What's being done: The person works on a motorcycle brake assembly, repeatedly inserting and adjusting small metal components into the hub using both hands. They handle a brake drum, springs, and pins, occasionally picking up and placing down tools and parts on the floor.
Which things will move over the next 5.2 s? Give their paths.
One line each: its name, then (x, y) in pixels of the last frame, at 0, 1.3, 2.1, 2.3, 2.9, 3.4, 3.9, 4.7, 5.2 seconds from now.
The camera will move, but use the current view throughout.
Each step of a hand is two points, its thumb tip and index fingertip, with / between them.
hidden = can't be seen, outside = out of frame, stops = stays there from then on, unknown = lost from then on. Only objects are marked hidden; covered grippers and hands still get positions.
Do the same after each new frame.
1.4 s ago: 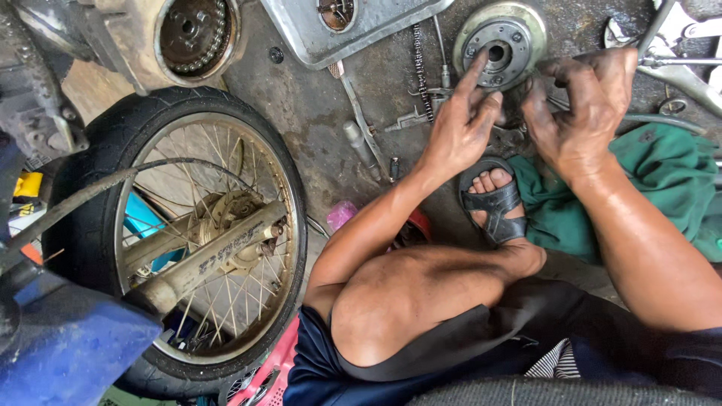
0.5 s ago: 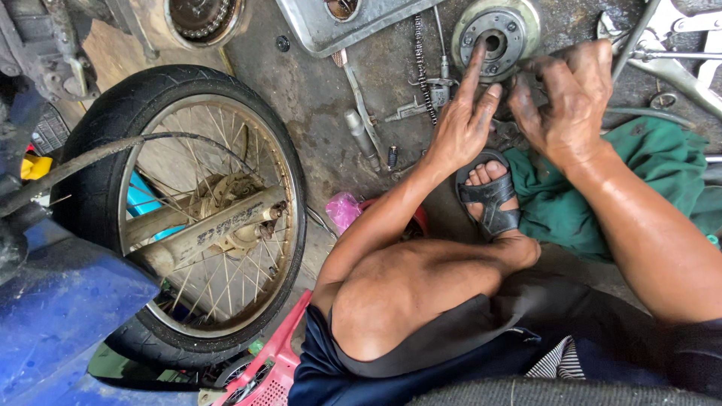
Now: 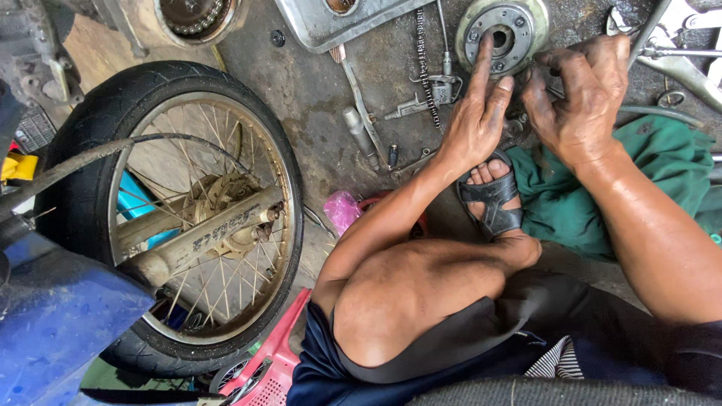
left hand: (505, 82)/(488, 37) (455, 81)/(465, 54) (454, 78)/(465, 50) (456, 80)/(464, 52) (457, 80)/(465, 51) (457, 79)/(465, 51) (457, 77)/(464, 49) (464, 80)/(467, 47) (466, 73)/(463, 42)
right hand: (535, 69)/(545, 60) (480, 46)/(487, 32) (480, 44)/(483, 33) (480, 45)/(482, 32) (480, 38)/(489, 35) (480, 35)/(498, 40) (494, 28)/(506, 47) (480, 28)/(506, 30) (506, 38)/(523, 22)

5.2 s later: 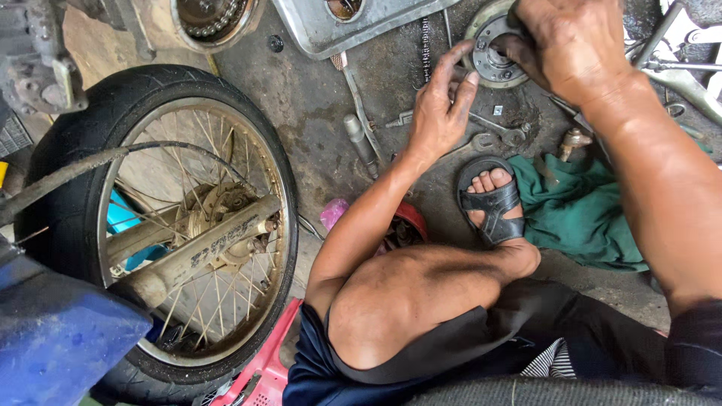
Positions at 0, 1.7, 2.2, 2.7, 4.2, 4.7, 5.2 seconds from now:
round metal hub drum: (503, 44) (503, 44) (503, 44) (503, 44) (508, 64) (516, 56) (524, 49)
left hand: (475, 78)/(471, 46) (506, 104)/(469, 70) unknown
right hand: (513, 44)/(532, 28) (543, 20)/outside (583, 76)/(580, 65) (574, 94)/(571, 85) (554, 99)/(554, 96) (566, 60)/(567, 80) (571, 66)/(572, 75)

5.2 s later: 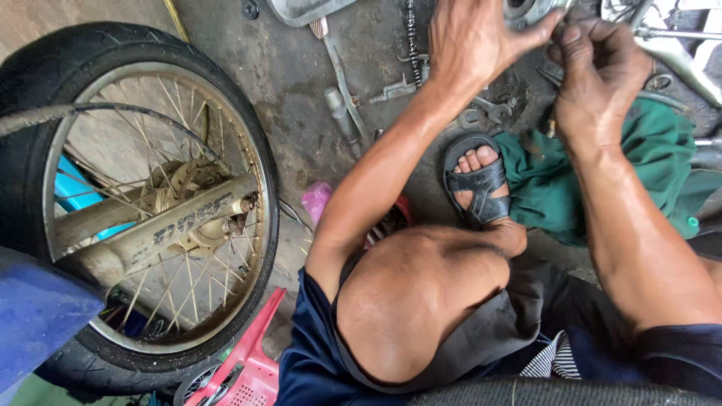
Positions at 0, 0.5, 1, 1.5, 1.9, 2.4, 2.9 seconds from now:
round metal hub drum: (522, 9) (531, 0) (499, 17) (489, 10) stops
right hand: (572, 24)/(573, 35) (573, 31)/(572, 43) (548, 7)/(554, 16) (497, 48)/(499, 31) (486, 67)/(492, 52) (475, 34)/(495, 20) (472, 24)/(492, 18)

